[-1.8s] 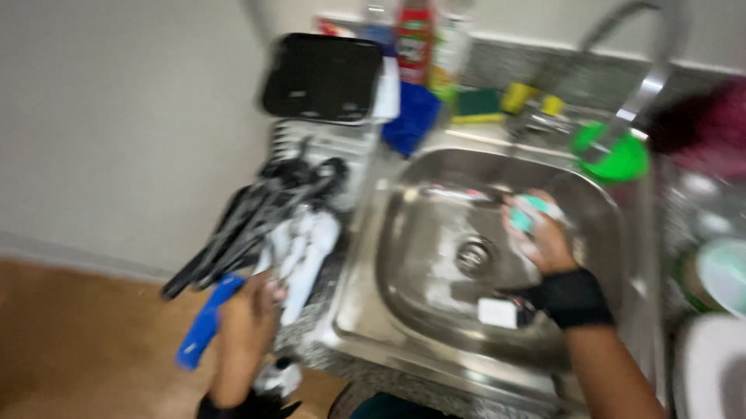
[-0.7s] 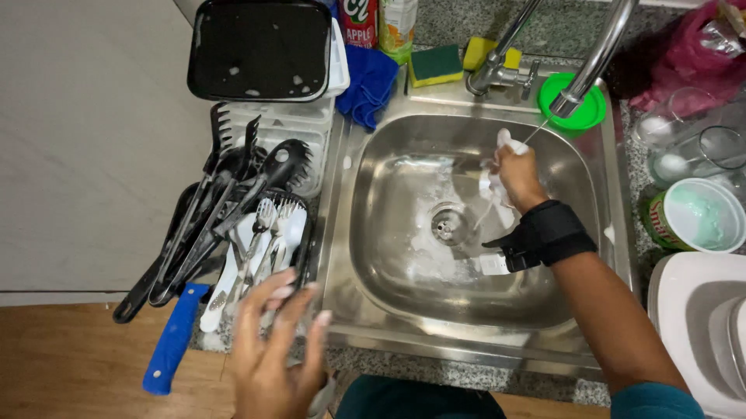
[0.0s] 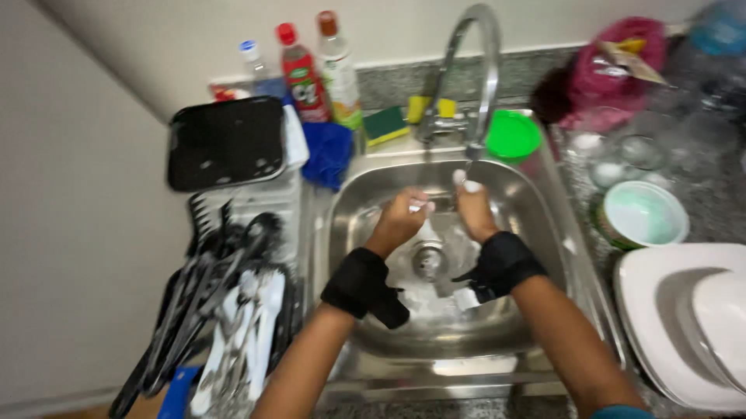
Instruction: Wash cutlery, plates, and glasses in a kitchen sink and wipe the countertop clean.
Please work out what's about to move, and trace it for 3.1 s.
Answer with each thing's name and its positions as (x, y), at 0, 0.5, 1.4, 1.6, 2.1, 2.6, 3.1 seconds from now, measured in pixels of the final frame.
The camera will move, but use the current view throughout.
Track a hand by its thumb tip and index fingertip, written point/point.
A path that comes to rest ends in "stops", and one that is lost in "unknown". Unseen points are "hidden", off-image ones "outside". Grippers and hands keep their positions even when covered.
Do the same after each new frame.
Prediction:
small teal sponge: (466, 189) (460, 201) (519, 201) (519, 201) (477, 213) (466, 215) (624, 199)
left hand: (431, 207)/(425, 198) (455, 223)/(449, 211) (465, 196)/(474, 212) (461, 211)/(461, 216) (431, 214)/(427, 215) (439, 217)/(434, 222) (517, 246)/(519, 247)
right hand: (459, 184)/(456, 196) (456, 210)/(460, 190) (575, 226)/(605, 226) (544, 220)/(561, 205) (477, 224)/(477, 216) (480, 217)/(488, 214) (617, 200)/(637, 201)

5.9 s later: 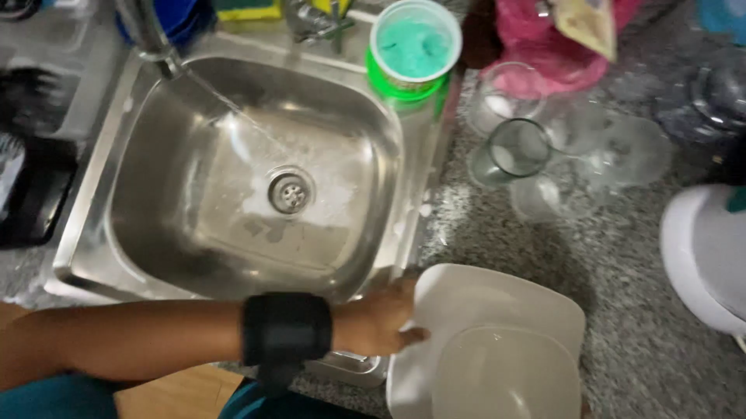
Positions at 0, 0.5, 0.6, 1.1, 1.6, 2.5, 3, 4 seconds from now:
stack of white dishes: (490, 355) (480, 291) (456, 272) (282, 197) (308, 179) (304, 182) (299, 194) (299, 194)
green-tinted glass: (509, 154) (509, 154) (509, 154) (509, 154) (509, 154) (509, 154) (509, 154) (511, 180)
clear glass cup: (548, 192) (548, 192) (548, 192) (548, 192) (548, 192) (548, 192) (548, 192) (546, 227)
left hand: (426, 336)/(415, 279) (434, 342)/(415, 271) (399, 324)/(386, 249) (189, 155)/(230, 140) (269, 134)/(288, 140) (276, 151)/(286, 154) (266, 149)/(273, 138) (501, 226)/(502, 204)

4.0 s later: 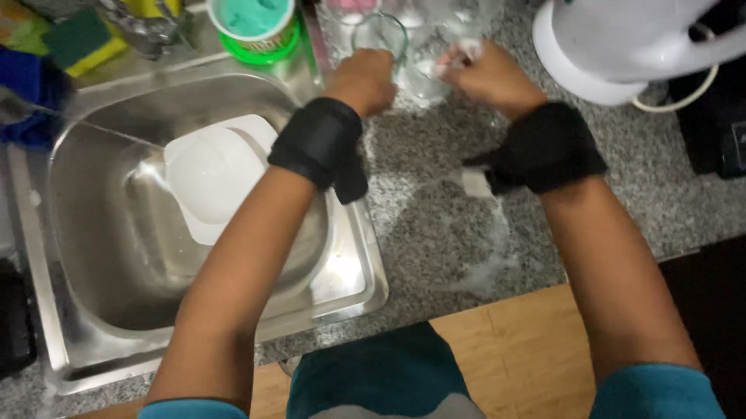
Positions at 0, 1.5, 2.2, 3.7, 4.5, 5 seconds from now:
green-tinted glass: (378, 44) (154, 168) (167, 162) (174, 157) stops
clear glass cup: (427, 70) (245, 155) (230, 163) (223, 157) stops
pair of clear glasses: (385, 9) (385, 9) (385, 9) (380, 28) (376, 76) (108, 213)
clear glass cup: (463, 14) (463, 14) (463, 14) (463, 24) (466, 48) (308, 160)
left hand: (390, 86)/(383, 70) (164, 180)/(159, 177) (171, 174)/(175, 169) (392, 43)/(392, 51) (371, 98)/(365, 93) (139, 230)/(128, 225)
right hand: (435, 72)/(441, 71) (235, 170)/(259, 159) (212, 181)/(244, 170) (458, 59)/(465, 53) (458, 82)/(477, 82) (365, 183)/(341, 181)

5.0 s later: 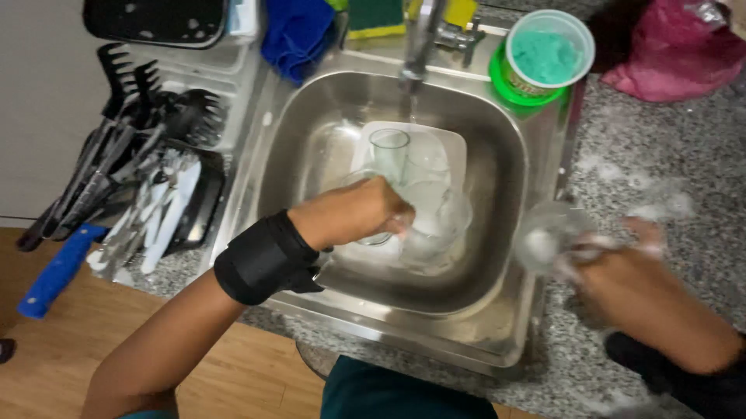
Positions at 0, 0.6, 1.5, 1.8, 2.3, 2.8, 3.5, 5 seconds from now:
pair of clear glasses: (406, 221) (360, 234) (369, 243) (374, 246) (366, 244) (376, 227) stops
clear glass cup: (552, 239) (431, 255) (429, 257) (429, 262) (429, 264) (430, 243) stops
yellow and green sponge: (375, 17) (375, 17) (375, 17) (375, 17) (375, 17) (375, 17) (375, 17) (357, 15)
left hand: (406, 239)/(393, 227) (350, 242)/(353, 237) (374, 239)/(373, 238) (385, 244)/(382, 243) (356, 245)/(364, 233) (303, 123)/(299, 95) (267, 166)/(257, 133) (262, 159)/(255, 130)
right hand: (590, 284)/(561, 266) (439, 263)/(448, 259) (431, 267)/(439, 260) (428, 269)/(438, 260) (424, 276)/(437, 263) (339, 152)/(340, 98) (315, 66)/(322, 60) (329, 24)/outside

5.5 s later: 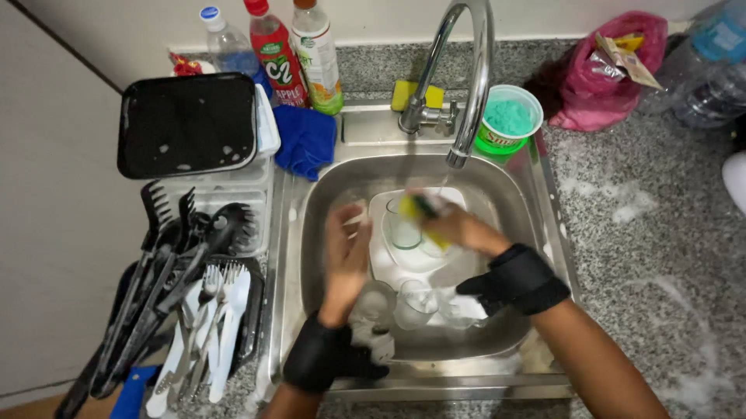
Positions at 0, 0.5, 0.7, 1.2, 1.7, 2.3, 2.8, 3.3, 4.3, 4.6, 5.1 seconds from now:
yellow and green sponge: (424, 218) (433, 193) (441, 196) (463, 213) (544, 218) outside outside outside (703, 368) (667, 356) outside
left hand: (367, 225)/(358, 208) (411, 188)/(425, 193) (411, 190)/(421, 195) (433, 194)/(459, 213) (464, 233)/(467, 226) (531, 330)/(529, 299) (650, 385)/(632, 352) outside/(596, 353) outside/(589, 361) outside/(587, 367) outside/(560, 357)
right hand: (416, 232)/(417, 208) (452, 160)/(422, 174) (433, 165)/(437, 190) (445, 200)/(450, 216) (490, 206)/(494, 210) (701, 266)/(727, 248) outside outside (668, 366)/(680, 334) (664, 342)/(658, 325) outside

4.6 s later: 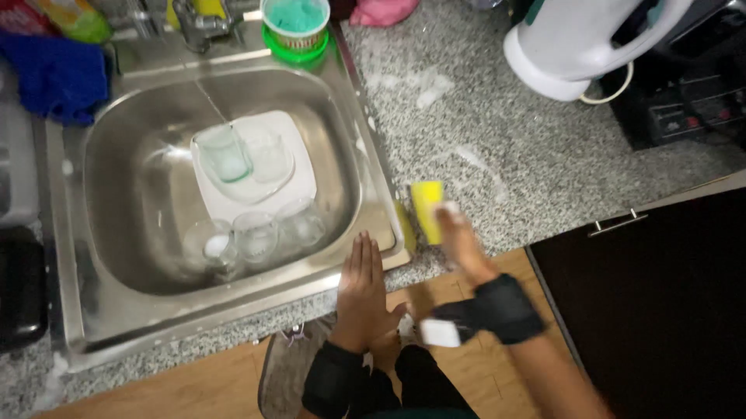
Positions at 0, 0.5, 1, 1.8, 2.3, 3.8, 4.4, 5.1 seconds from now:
yellow and green sponge: (429, 211) (523, 62) (466, 14) (381, 48) (387, 88) (381, 6) (372, 108) (418, 217)
left hand: (410, 301)/(370, 241) (401, 291)/(367, 243) (371, 270)/(365, 258) (431, 239)/(418, 229) (449, 216)/(426, 196) (416, 249)/(411, 233) (434, 263)/(417, 229) (414, 289)/(397, 253)
right hand: (446, 203)/(446, 192) (539, 55)/(526, 76) (470, 14)/(475, 9) (394, 50)/(382, 29) (404, 95)/(381, 81) (395, 3)/(400, 1) (381, 114)/(361, 107) (429, 226)/(413, 226)

